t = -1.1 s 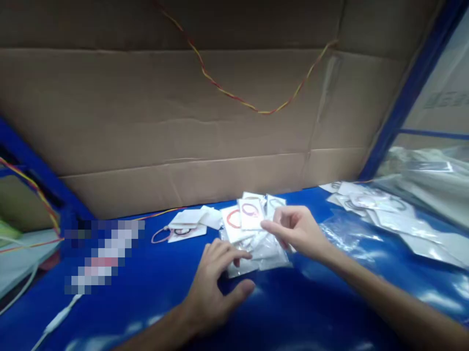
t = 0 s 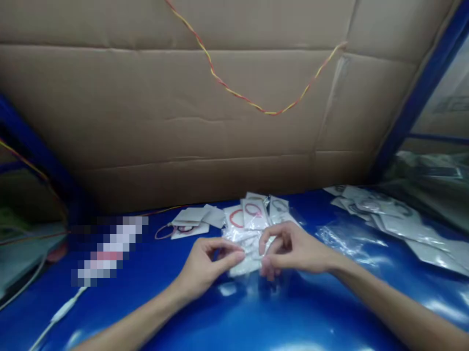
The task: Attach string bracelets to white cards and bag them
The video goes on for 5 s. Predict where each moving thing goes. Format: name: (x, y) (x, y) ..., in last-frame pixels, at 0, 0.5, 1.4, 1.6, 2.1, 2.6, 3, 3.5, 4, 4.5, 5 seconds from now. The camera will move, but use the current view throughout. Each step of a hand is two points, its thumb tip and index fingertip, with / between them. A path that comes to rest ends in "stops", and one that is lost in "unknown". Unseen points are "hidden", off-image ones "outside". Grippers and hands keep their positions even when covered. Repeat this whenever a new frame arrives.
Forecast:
clear plastic bag: (256, 275) (259, 273) (269, 272) (271, 275) (271, 287) (264, 272) (257, 272) (254, 262) (251, 280) (252, 293) (247, 298)
white display card: (192, 214) (192, 214) (194, 213) (202, 204) (243, 230) (249, 228) (244, 232) (276, 192) (265, 217) (268, 232) (262, 237)
left hand: (245, 256)/(241, 255) (248, 256)/(244, 264) (201, 218)/(204, 213) (203, 215)/(208, 210) (231, 259)/(247, 259) (223, 250)/(221, 262) (238, 246)/(231, 246) (242, 245)/(232, 252) (259, 273)/(252, 266) (261, 272)/(256, 271) (261, 272)/(257, 276)
right hand: (262, 263)/(260, 256) (254, 256)/(255, 253) (257, 247)/(256, 249) (260, 239)/(255, 242) (258, 235)/(254, 238) (258, 233)/(255, 231) (254, 241)/(254, 237) (283, 201)/(283, 194) (271, 215)/(270, 196) (272, 216)/(265, 202) (269, 224)/(261, 208)

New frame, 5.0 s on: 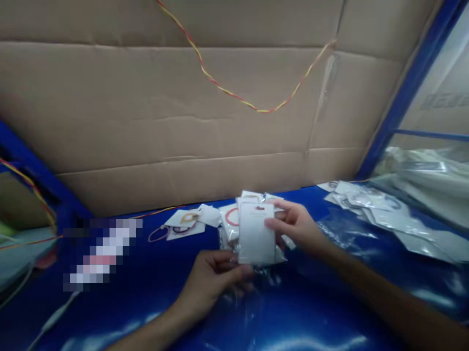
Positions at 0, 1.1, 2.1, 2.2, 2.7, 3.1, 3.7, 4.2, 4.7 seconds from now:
clear plastic bag: (243, 294) (233, 304) (239, 285) (239, 287) (238, 291) (247, 310) (245, 309) (244, 304) (246, 298)
white display card: (256, 234) (250, 242) (239, 279) (239, 281) (240, 284) (249, 307) (246, 306) (245, 299) (246, 297)
yellow string bracelet: (189, 217) (189, 217) (189, 217) (189, 217) (189, 217) (189, 217) (186, 216) (227, 219) (251, 244)
left hand: (257, 269)/(253, 273) (253, 263)/(249, 264) (247, 256)/(246, 251) (248, 258)/(247, 252) (250, 261)/(249, 258) (261, 289)/(256, 293) (258, 286)/(252, 290) (255, 276)/(253, 275) (254, 268)/(242, 249)
right hand: (263, 221)/(256, 206) (259, 230)/(260, 215) (252, 261)/(245, 245) (250, 257)/(244, 243) (253, 247)/(258, 250) (221, 217)/(222, 218) (195, 215)/(191, 215) (228, 224)/(226, 210) (259, 246)/(247, 236)

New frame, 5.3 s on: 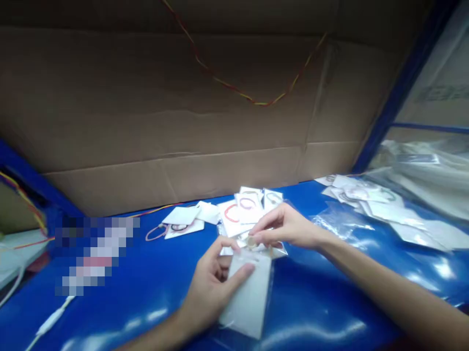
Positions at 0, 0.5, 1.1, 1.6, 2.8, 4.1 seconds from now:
clear plastic bag: (248, 295) (248, 301) (246, 303) (247, 301) (242, 308) (241, 307)
white display card: (248, 294) (248, 301) (246, 304) (247, 302) (242, 309) (241, 309)
yellow string bracelet: (254, 243) (253, 250) (257, 242) (261, 243) (261, 251) (255, 266)
left hand: (253, 266)/(237, 255) (247, 260)/(237, 257) (246, 258)/(237, 259) (243, 254)/(237, 256) (248, 270)/(239, 255) (236, 249)/(238, 253)
right hand: (256, 243)/(249, 239) (254, 250)/(248, 250) (251, 258)/(248, 246) (253, 254)/(252, 254) (251, 260)/(250, 261) (252, 233)/(242, 258)

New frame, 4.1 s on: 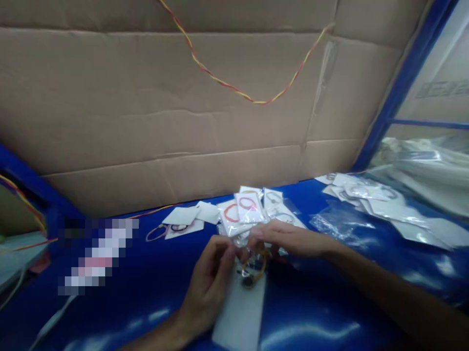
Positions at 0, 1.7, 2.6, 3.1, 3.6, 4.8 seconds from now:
clear plastic bag: (240, 307) (246, 294) (248, 271) (250, 267) (252, 270) (252, 263)
white display card: (240, 310) (246, 297) (248, 274) (250, 269) (252, 273) (252, 264)
yellow string bracelet: (254, 267) (248, 294) (250, 271) (251, 267) (254, 268) (254, 260)
left hand: (235, 249)/(237, 253) (231, 245)/(226, 245) (233, 246)/(231, 231) (240, 247)/(242, 245) (240, 245)/(242, 247) (244, 249)/(245, 265)
right hand: (251, 233)/(241, 258) (249, 274)/(241, 270) (251, 253)/(244, 232) (252, 249)/(251, 244) (252, 247)/(249, 241) (254, 256)/(266, 257)

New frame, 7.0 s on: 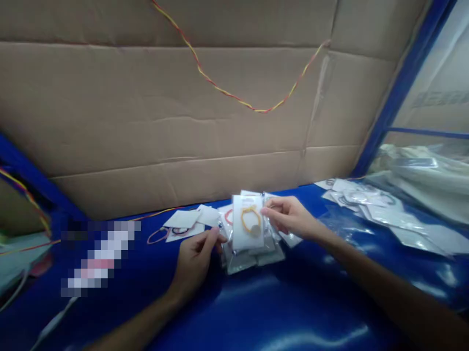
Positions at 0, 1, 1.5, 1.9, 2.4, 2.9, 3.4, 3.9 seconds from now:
clear plastic bag: (248, 223) (248, 223) (247, 212) stops
white display card: (248, 223) (248, 223) (247, 212) stops
yellow string bracelet: (251, 220) (250, 220) (248, 209) stops
left hand: (220, 231)/(224, 246) (238, 253)/(242, 239) (230, 272)/(228, 274) unknown
right hand: (259, 215)/(263, 224) (255, 247)/(246, 221) (256, 239)/(246, 206) (253, 235)/(246, 222) (261, 218)/(255, 210) (265, 217)/(260, 215) (269, 214)/(275, 221) (268, 220)/(281, 236)

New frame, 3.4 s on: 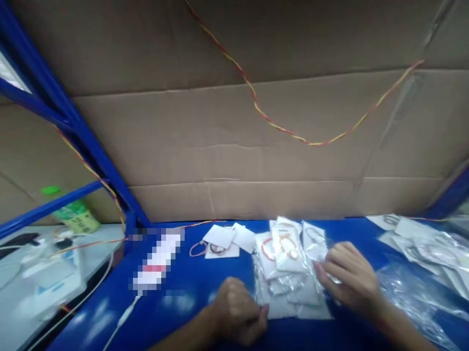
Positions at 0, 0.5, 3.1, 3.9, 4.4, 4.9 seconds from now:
clear plastic bag: hidden hidden (430, 322) (430, 322) (389, 292) (355, 270)
left hand: (262, 307)/(245, 323) (269, 324)/(246, 337) (274, 342)/outside (276, 318)/(261, 334) (278, 307)/(270, 316) (274, 300)/(263, 313)
right hand: (318, 262)/(326, 274) (317, 270)/(333, 294) unknown

